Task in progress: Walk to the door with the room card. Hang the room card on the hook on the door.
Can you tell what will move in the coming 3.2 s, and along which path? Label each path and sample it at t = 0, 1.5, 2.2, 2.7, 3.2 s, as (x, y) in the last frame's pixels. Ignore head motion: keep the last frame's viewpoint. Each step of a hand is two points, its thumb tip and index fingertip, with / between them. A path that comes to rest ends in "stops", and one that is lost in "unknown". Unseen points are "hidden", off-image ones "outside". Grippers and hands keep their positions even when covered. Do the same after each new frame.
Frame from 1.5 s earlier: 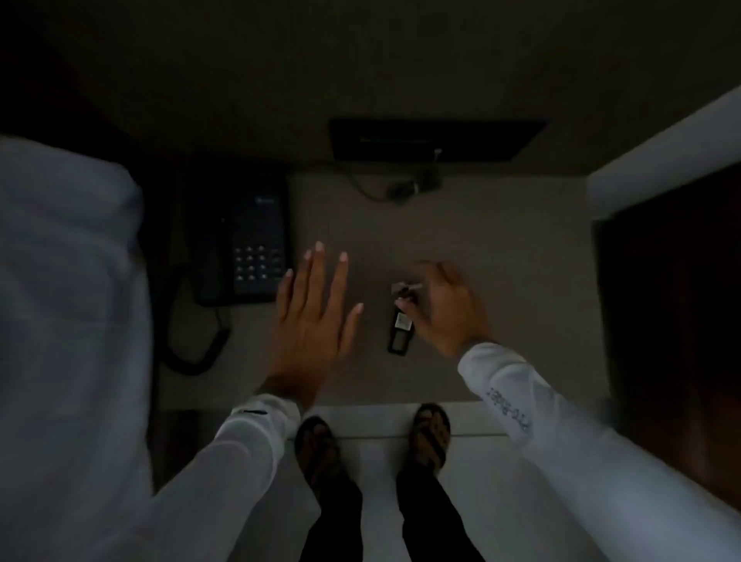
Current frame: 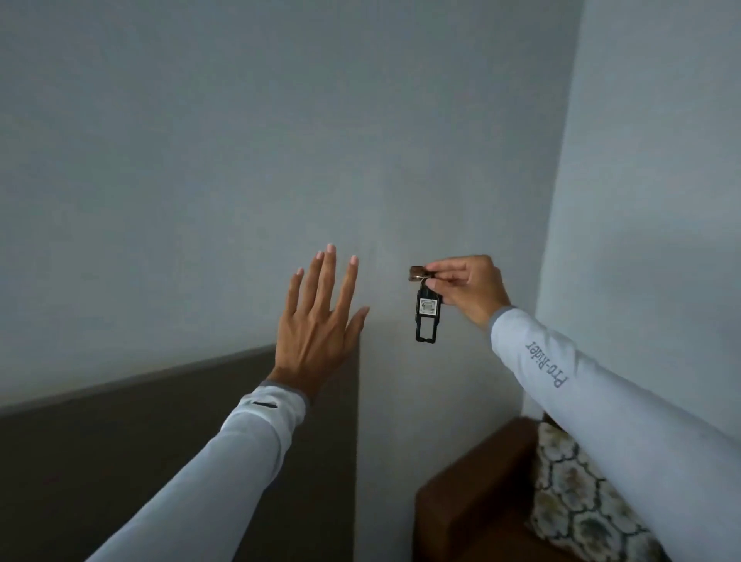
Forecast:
black room card tag with key: (427, 307) outside outside outside outside
left hand: (363, 303)/(348, 261) outside outside outside outside
right hand: (430, 285)/(429, 270) outside outside outside outside

